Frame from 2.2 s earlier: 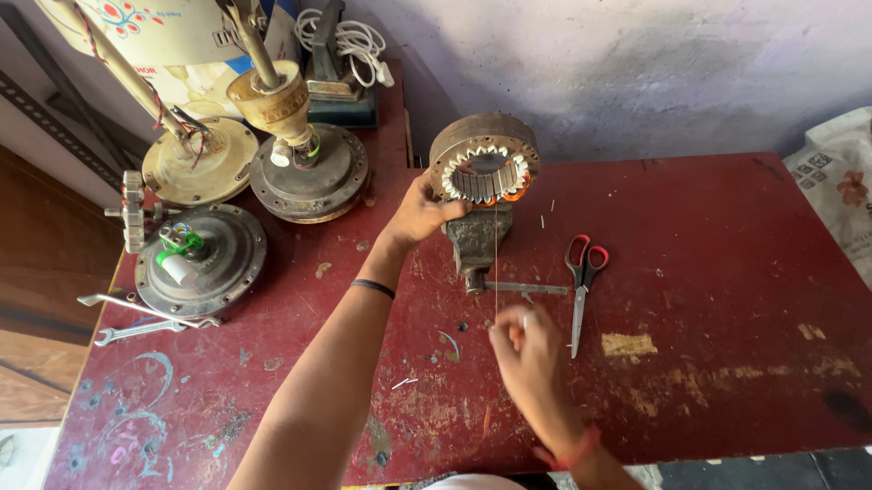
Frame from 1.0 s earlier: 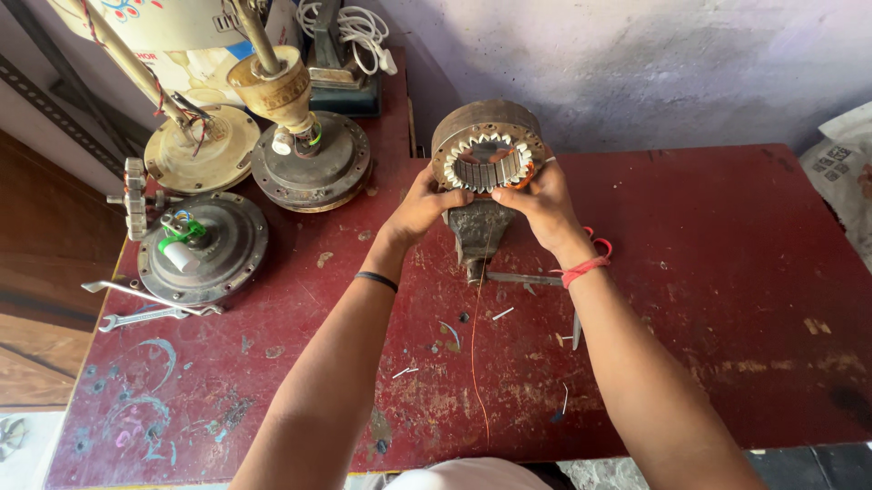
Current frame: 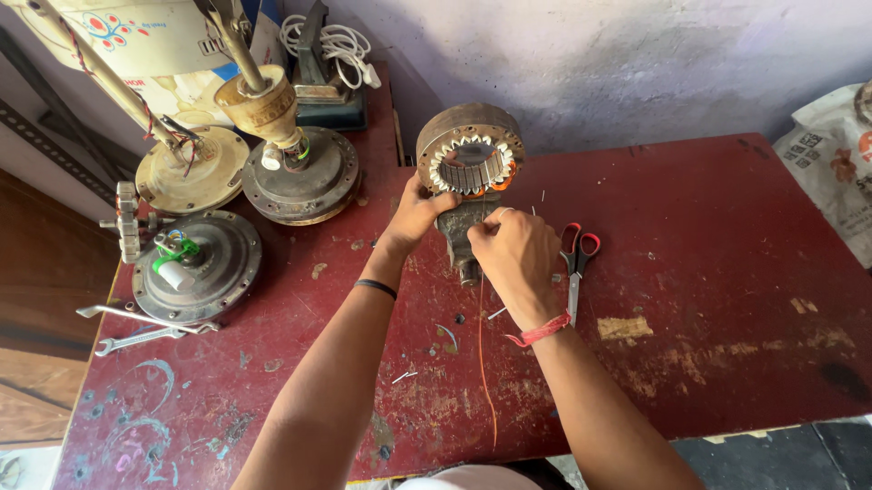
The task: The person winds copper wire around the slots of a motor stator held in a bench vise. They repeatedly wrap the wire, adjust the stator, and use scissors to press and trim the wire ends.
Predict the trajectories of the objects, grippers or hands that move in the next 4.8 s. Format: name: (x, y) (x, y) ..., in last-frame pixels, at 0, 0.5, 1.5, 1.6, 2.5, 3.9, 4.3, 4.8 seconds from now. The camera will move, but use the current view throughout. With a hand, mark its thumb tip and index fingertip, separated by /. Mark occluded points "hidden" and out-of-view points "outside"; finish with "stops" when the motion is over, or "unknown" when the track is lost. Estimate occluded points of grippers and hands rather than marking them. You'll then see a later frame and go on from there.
thin copper wire: (481, 340) (492, 309) (488, 305) (488, 306) (533, 332) (495, 340) (497, 330) (494, 328)
left hand: (456, 198)/(455, 157) (459, 201)/(460, 162) (478, 257)/(483, 234) (481, 255)/(479, 227) (478, 235)/(476, 222) (419, 124)/(456, 151) (416, 136)/(451, 160) (412, 150)/(449, 160)
right hand: (474, 223)/(484, 227) (498, 366)/(499, 371) (475, 357)/(473, 348) (482, 356)/(475, 357) (515, 211)/(514, 211) (473, 186)/(485, 182) (481, 214)/(491, 207) (480, 209)/(484, 208)

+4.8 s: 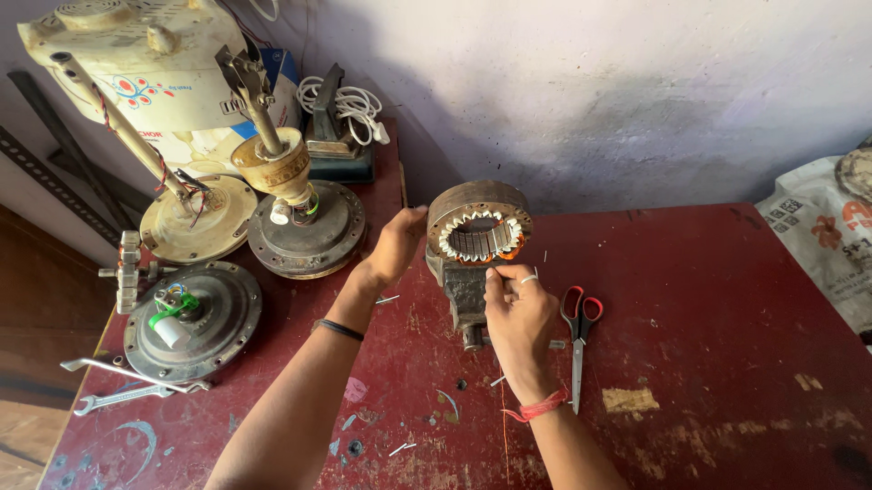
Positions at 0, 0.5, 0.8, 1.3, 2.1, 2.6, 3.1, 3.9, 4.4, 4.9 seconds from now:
thin copper wire: (503, 397) (500, 394) (499, 394) (499, 395) (490, 381) (495, 360) (495, 360) (499, 380) (492, 353) (490, 373)
left hand: (422, 208)/(456, 216) (462, 257)/(459, 229) (469, 266)/(466, 227) (468, 267)/(465, 223) (469, 272)/(469, 233) (468, 269)/(464, 218) (462, 268)/(460, 215) (462, 269)/(463, 226) stops
right hand: (490, 272)/(493, 272) (487, 269)/(491, 270) (488, 267)/(492, 268) (484, 267)/(489, 267) (485, 280)/(488, 277) (496, 266)/(525, 197) (487, 265)/(489, 224) (488, 303)/(493, 302) (494, 346)/(492, 347) (518, 271)/(535, 201)

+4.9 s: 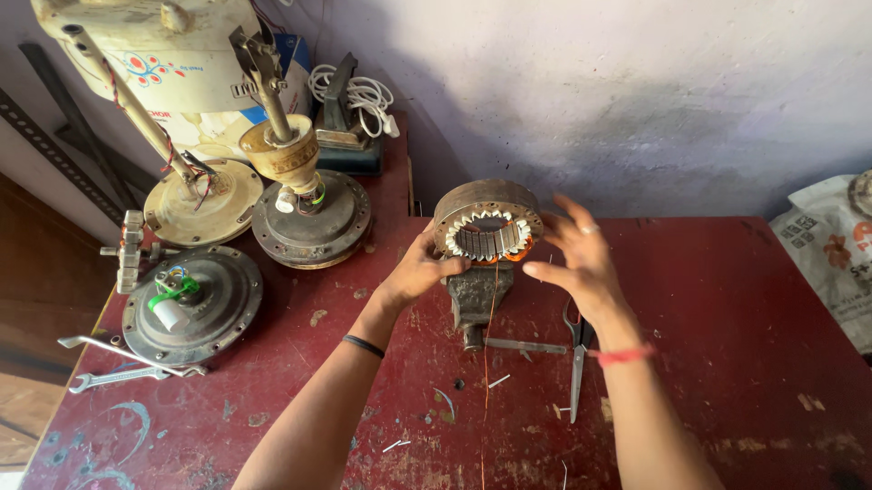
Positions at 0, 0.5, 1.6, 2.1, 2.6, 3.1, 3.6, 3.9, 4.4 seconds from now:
thin copper wire: (486, 374) (486, 374) (486, 374) (494, 375) (495, 372) (469, 379) (477, 388) (470, 377) (480, 391)
right hand: (526, 271)/(548, 200) (496, 262)/(507, 211) (494, 260)/(504, 217) (491, 285)/(513, 269) (498, 390)/(496, 394) (511, 463)/(517, 449) (495, 271)/(501, 269) (494, 292)/(504, 286) (500, 287)/(504, 286)

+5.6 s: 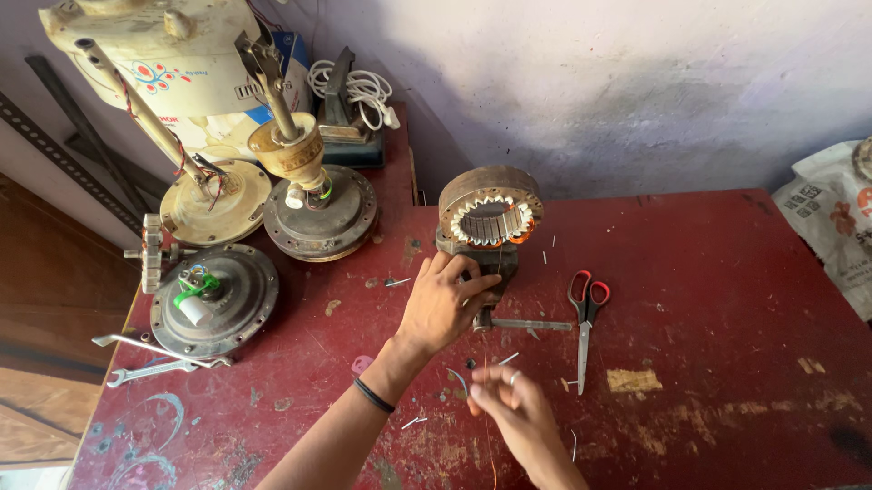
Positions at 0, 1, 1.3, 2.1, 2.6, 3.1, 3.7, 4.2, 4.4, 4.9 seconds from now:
thin copper wire: (485, 361) (526, 370) (517, 382) (511, 371) (506, 371) (507, 373) (510, 380) (509, 396) (504, 396) (488, 358)
left hand: (492, 299)/(497, 280) (486, 278)/(473, 271) (465, 261)/(445, 257) (438, 177)/(467, 198) (434, 216)/(463, 216) (480, 256)/(481, 216) (477, 257)/(477, 193) (475, 264)/(482, 201) (477, 260)/(487, 211) (479, 261)/(485, 214)
right hand: (475, 392)/(473, 382) (523, 240)/(526, 247) (512, 234)/(517, 247) (503, 241)/(509, 239) (499, 256)/(503, 255) (500, 253)/(504, 249) (500, 251)/(503, 248) (499, 253)/(503, 249) (503, 255)/(506, 254) (500, 268)/(503, 265)

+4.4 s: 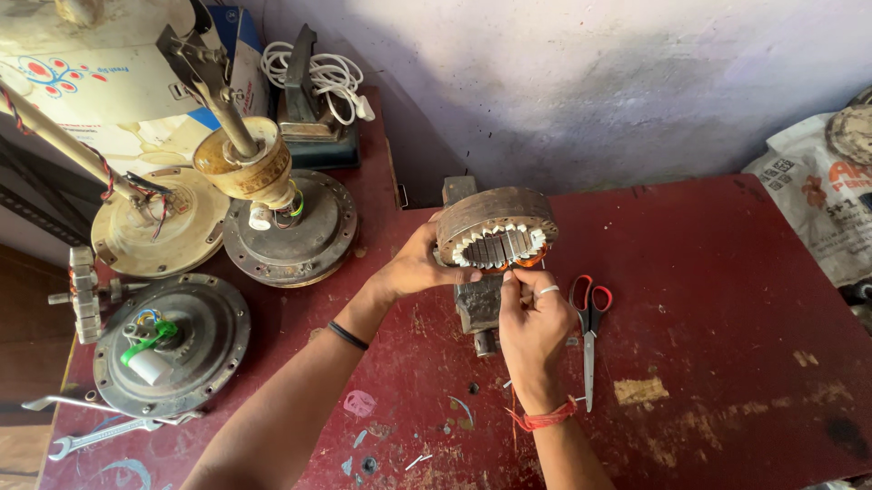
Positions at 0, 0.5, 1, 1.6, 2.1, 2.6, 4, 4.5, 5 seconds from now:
thin copper wire: (514, 422) (493, 378) (487, 359) (487, 359) (487, 359) (487, 368) (527, 404) (508, 373) (511, 388)
left hand: (479, 281)/(485, 224) (481, 282)/(484, 227) (480, 276)/(482, 233) (484, 273)/(483, 233) (479, 272)/(475, 220) (477, 270)/(476, 224) stops
right hand: (508, 276)/(512, 275) (506, 290)/(508, 287) (530, 279)/(568, 246) (508, 263)/(512, 210) (504, 263)/(515, 208) (505, 281)/(520, 271) (515, 304)/(519, 304) (541, 348)/(544, 344) (513, 280)/(518, 279)

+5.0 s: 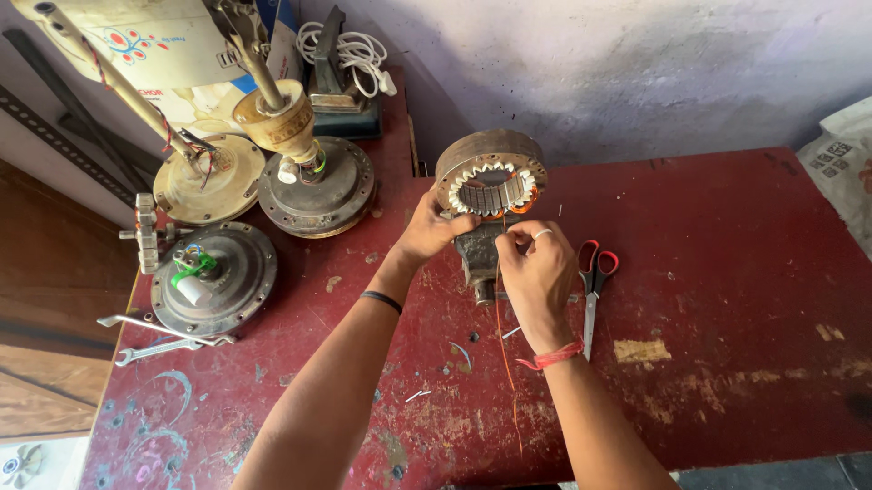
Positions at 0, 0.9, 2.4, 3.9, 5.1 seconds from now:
thin copper wire: (500, 333) (507, 325) (540, 352) (515, 337) (512, 350)
left hand: (478, 221)/(477, 188) (479, 226)/(481, 193) (495, 260)/(492, 249) (436, 154)/(467, 180) (482, 228)/(486, 178)
right hand: (506, 233)/(512, 233) (527, 431)/(531, 429) (531, 231)/(536, 229) (502, 200)/(506, 201) (501, 228)/(505, 221)

